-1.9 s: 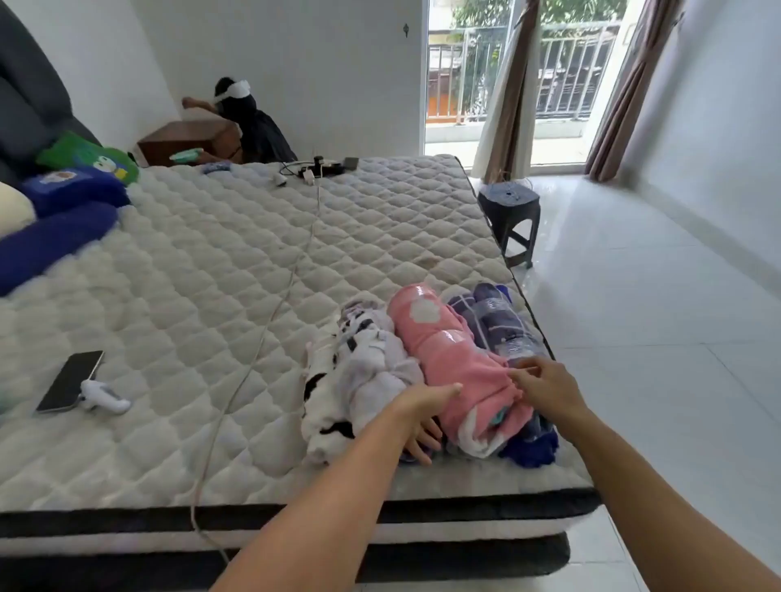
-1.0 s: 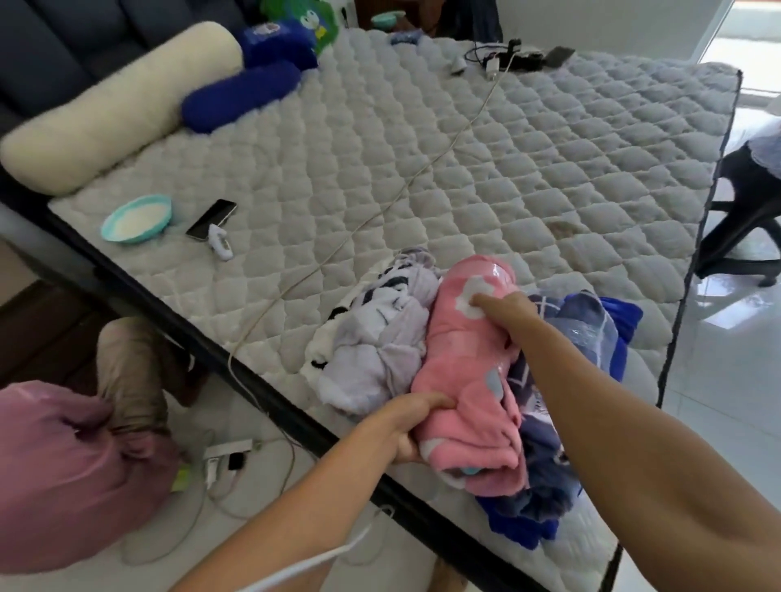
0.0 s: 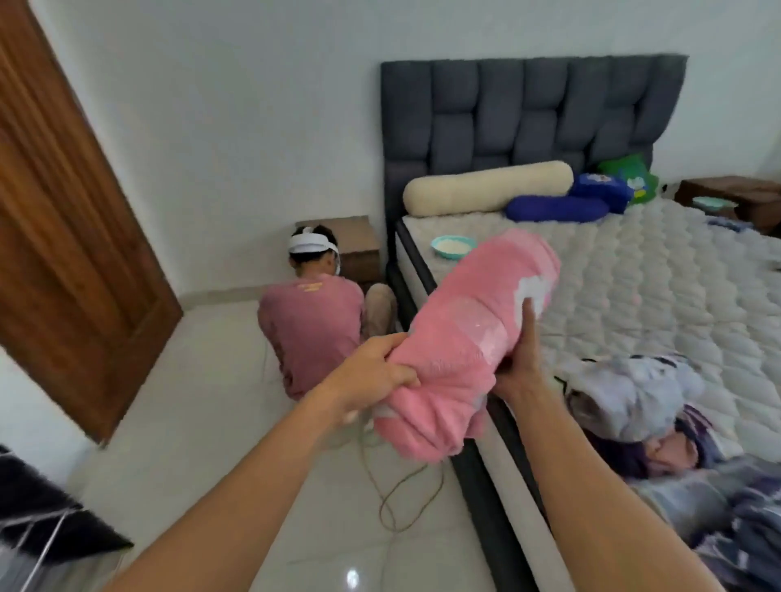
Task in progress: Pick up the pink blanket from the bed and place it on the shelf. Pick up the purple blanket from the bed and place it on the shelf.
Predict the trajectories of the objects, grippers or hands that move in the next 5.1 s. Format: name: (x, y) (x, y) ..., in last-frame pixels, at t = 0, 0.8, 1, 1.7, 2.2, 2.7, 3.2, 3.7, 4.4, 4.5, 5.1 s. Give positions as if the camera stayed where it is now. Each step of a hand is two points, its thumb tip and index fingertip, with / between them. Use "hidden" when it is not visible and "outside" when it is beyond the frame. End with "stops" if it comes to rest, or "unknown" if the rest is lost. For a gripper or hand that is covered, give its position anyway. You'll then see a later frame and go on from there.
pink rolled blanket: (470, 342) outside outside outside outside outside stops
purple rolled blanket with white lines: (747, 537) (747, 537) (747, 537) (747, 537) (747, 537) (747, 537) (747, 537) (747, 537) (747, 537) (747, 537) outside
left hand: (418, 384)/(432, 353) (45, 398)/(12, 379) outside outside outside outside (230, 315)/(225, 322) (532, 395)/(524, 402) (744, 507)/(684, 520) (749, 508)/(679, 526) outside/(749, 550)
right hand: (530, 301)/(479, 303) outside outside outside outside outside (278, 325)/(285, 330) (572, 447)/(582, 458) outside outside outside

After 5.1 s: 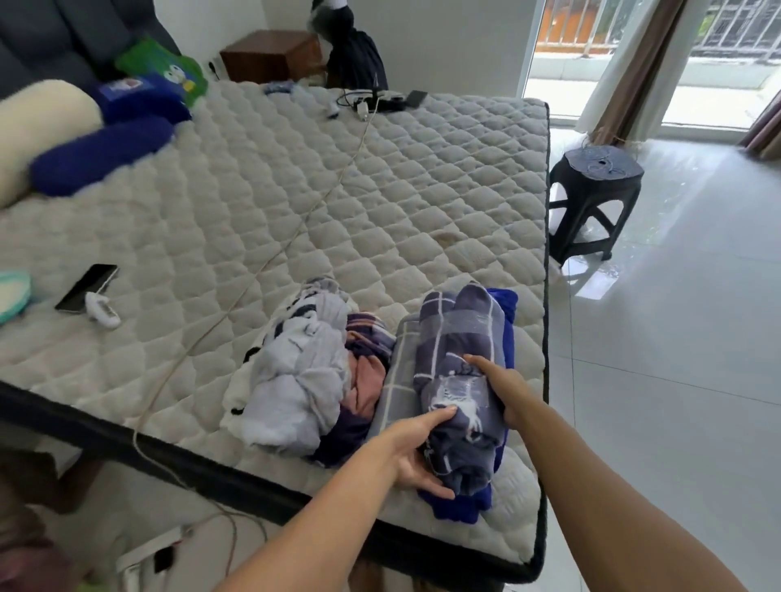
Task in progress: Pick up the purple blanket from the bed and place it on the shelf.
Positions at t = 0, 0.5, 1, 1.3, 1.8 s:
purple rolled blanket with white lines: (461, 381) (315, 314) outside hidden hidden
left hand: (460, 410)/(454, 435) (298, 408)/(303, 403) outside unknown
right hand: (459, 358)/(472, 370) (316, 323)/(319, 320) outside unknown

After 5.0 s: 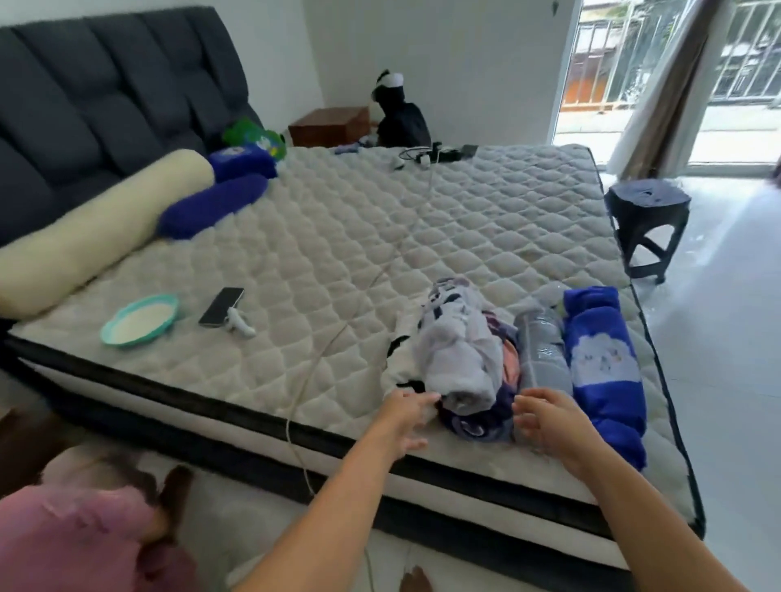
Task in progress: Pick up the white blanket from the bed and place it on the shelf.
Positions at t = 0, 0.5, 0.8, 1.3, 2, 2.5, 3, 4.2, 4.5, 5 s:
white rolled blanket with dark markings: (459, 344) (459, 344) (458, 343) (450, 334) outside hidden hidden hidden hidden hidden
left hand: (442, 395)/(433, 396) (437, 347)/(422, 382) (444, 339)/(440, 364) (437, 323)/(427, 335) outside unknown
right hand: (516, 408)/(513, 405) (466, 304)/(479, 321) (443, 307)/(469, 323) (451, 309)/(453, 324) outside unknown

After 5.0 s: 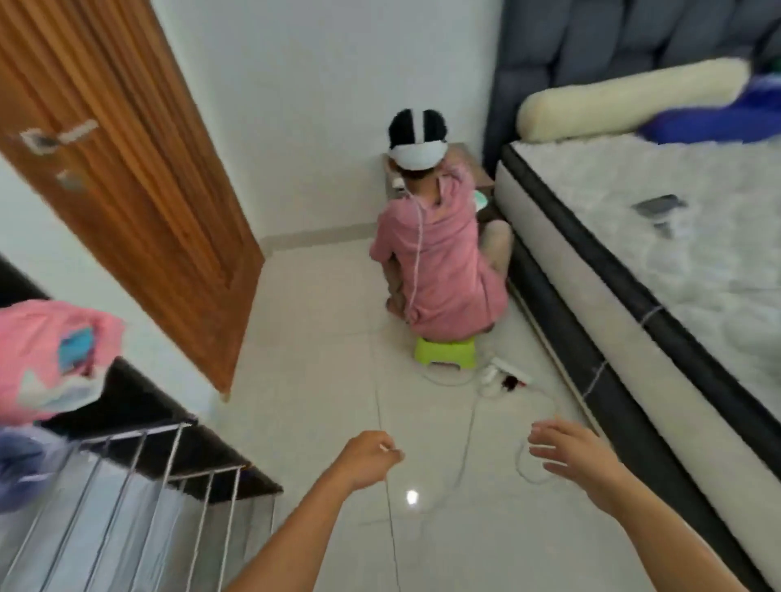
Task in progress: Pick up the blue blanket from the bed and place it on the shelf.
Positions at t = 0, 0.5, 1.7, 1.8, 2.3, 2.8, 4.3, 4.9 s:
left hand: (404, 454)/(399, 459) (758, 422)/(756, 427) outside outside outside outside outside outside
right hand: (535, 438)/(529, 437) outside outside outside outside outside outside outside

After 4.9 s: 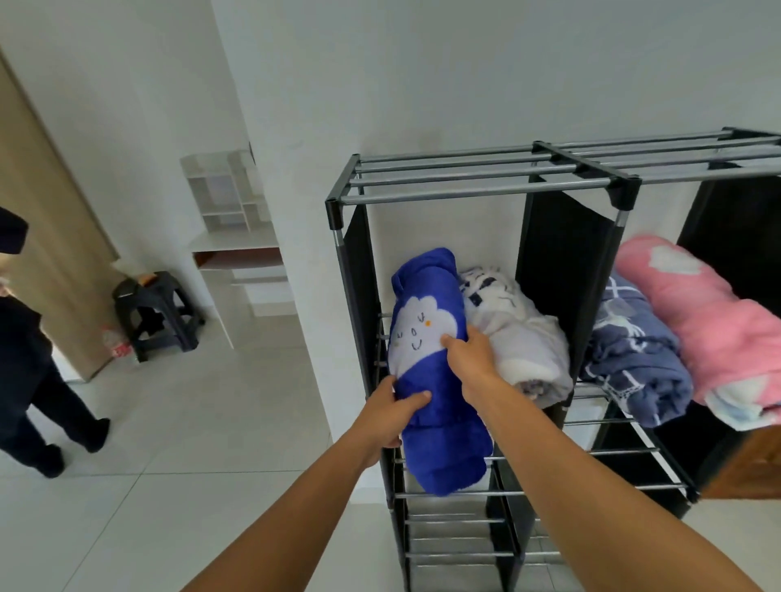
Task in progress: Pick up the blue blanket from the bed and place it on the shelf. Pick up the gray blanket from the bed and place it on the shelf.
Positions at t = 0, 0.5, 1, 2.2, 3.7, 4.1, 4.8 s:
left hand: (430, 388)/(415, 376) (433, 407)/(408, 356) (491, 413)/(492, 388) unknown
right hand: (446, 334)/(443, 327) (443, 335)/(457, 323) (539, 474)/(532, 455) unknown

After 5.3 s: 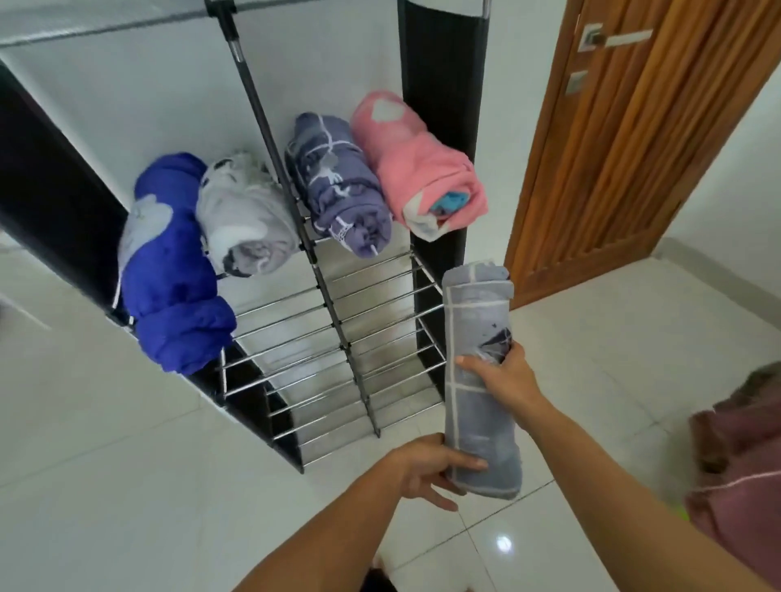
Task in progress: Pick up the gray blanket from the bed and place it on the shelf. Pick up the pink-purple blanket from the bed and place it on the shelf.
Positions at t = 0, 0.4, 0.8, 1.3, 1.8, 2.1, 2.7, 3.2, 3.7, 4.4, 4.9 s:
gray plaid rolled blanket: (481, 378) (433, 312) (413, 291) (421, 277) (422, 277) (422, 277) hidden hidden hidden hidden hidden
left hand: (487, 468)/(471, 451) (446, 373)/(439, 374) (422, 325)/(419, 336) (426, 302)/(427, 308) (434, 303)/(429, 315) (478, 343)/(470, 348) outside unknown
right hand: (457, 358)/(492, 343) (414, 303)/(443, 296) (406, 303)/(426, 290) (424, 281)/(439, 277) (460, 314)/(472, 314) (517, 394)/(530, 396) outside unknown

